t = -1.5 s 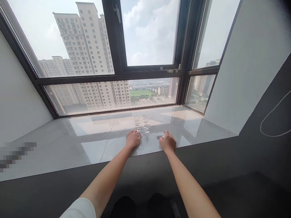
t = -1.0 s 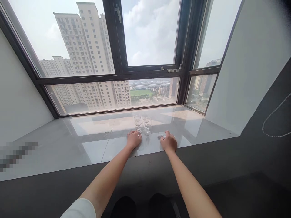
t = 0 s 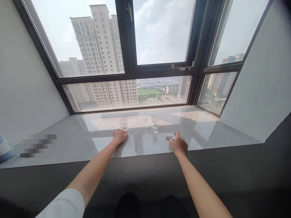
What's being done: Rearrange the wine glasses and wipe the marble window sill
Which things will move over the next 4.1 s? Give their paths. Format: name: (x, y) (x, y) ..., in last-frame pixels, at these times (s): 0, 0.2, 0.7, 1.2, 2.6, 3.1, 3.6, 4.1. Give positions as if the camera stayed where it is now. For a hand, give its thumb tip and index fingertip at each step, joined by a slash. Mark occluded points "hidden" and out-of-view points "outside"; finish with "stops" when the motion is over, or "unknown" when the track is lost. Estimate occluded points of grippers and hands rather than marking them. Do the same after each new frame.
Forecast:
clear wine glass: (124, 124) (119, 123) (113, 122) (110, 120) stops
left hand: (127, 133)/(127, 133) (122, 131)/(121, 133) (116, 128)/(115, 130) (113, 127)/(112, 129) (109, 128)/(108, 129) (108, 132)/(106, 132) (148, 140)/(152, 134) (151, 136)/(155, 132)

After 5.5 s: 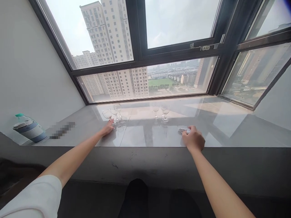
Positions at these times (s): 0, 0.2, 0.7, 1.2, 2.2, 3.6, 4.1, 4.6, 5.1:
clear wine glass: (156, 113) (156, 113) (156, 113) (156, 113) (156, 113) (156, 113) (155, 110) (143, 109) (125, 110)
left hand: (113, 128)/(113, 119) (113, 128)/(114, 119) (114, 128)/(114, 120) (114, 126)/(115, 121) (115, 124)/(117, 121) (155, 119)/(156, 114) (156, 118)/(157, 115) (146, 118)/(146, 118) (132, 119)/(130, 118)

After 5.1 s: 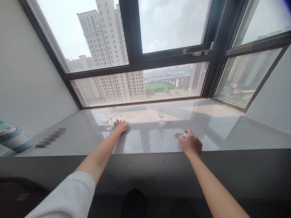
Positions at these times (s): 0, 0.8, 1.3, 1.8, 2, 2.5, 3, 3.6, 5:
clear wine glass: (161, 117) (161, 117) (149, 116) (122, 118) (119, 119) stops
clear wine glass: hidden hidden (160, 114) (160, 114) (160, 114) (160, 114) (160, 114) (160, 113) (112, 125)
left hand: (128, 123)/(126, 123) (159, 129)/(161, 123) (152, 126)/(153, 124) (129, 128)/(128, 124) (127, 127)/(125, 124) (125, 126)/(122, 123) (125, 127)/(122, 122) (163, 125)/(162, 119) (118, 136)/(119, 130)

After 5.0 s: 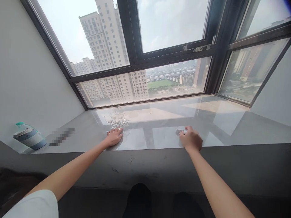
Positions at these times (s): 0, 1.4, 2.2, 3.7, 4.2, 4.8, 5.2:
clear wine glass: (115, 124) (117, 121) (126, 117) (130, 122) (129, 122) (129, 122) (126, 122)
left hand: (122, 134)/(122, 128) (120, 127)/(120, 127) (134, 123)/(134, 122) (134, 128)/(134, 131) (133, 128)/(134, 129) (130, 127)/(132, 130) (130, 127)/(133, 131)

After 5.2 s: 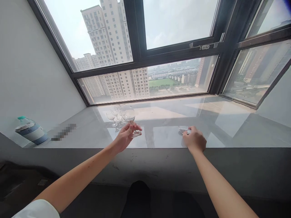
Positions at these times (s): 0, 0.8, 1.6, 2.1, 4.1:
clear wine glass: (130, 120) (132, 121) (136, 127) (137, 127) hidden
left hand: (133, 125)/(136, 129) (132, 126)/(134, 132) (142, 131)/(138, 131) (141, 133)/(140, 131) (142, 136)/(143, 134)
right hand: (187, 131)/(189, 129) (187, 131)/(189, 129) (187, 131)/(189, 129) (187, 131)/(189, 129) (126, 124)/(131, 107)

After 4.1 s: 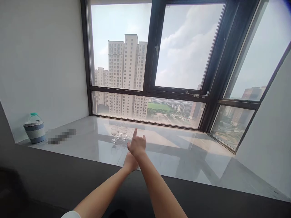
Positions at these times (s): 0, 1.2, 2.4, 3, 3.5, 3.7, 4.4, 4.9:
small grey patterned cloth: hidden hidden (135, 147) (138, 148) (146, 145) (140, 152) (157, 157) (167, 159)
left hand: (139, 157)/(140, 155) (140, 158)/(138, 148) (139, 156)/(140, 149) (139, 156)/(140, 149) (137, 152)/(137, 146) (136, 150)/(137, 145) (137, 151)/(138, 146) (139, 153)/(138, 147)
right hand: (130, 142)/(137, 128) (130, 146)/(136, 133) (134, 140)/(133, 135) (141, 139)/(139, 135) (156, 137)/(154, 134) (148, 145)/(148, 144) (156, 154)/(161, 147) (167, 158)/(173, 150)

